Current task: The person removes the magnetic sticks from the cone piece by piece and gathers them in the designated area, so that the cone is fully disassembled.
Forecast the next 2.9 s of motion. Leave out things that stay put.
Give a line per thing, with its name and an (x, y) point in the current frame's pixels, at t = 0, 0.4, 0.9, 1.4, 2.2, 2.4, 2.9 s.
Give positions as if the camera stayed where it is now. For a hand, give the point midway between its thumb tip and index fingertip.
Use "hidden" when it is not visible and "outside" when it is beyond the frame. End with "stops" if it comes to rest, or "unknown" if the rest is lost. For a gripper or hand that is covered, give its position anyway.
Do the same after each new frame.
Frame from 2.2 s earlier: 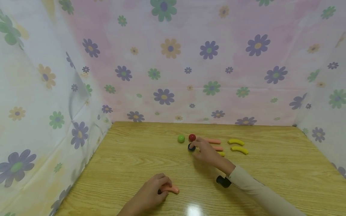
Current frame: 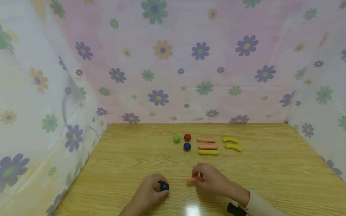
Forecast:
dark blue magnetic ball: (164, 187) (167, 173) (170, 162) (172, 150) (175, 147) stops
curved pink magnetic stick: (196, 179) (213, 170) (228, 162) (234, 157) stops
left hand: (172, 190) (173, 175) (176, 164) (178, 153) (182, 148) stops
right hand: (198, 181) (215, 173) (229, 165) (234, 159) (237, 158) (237, 158) (235, 157)

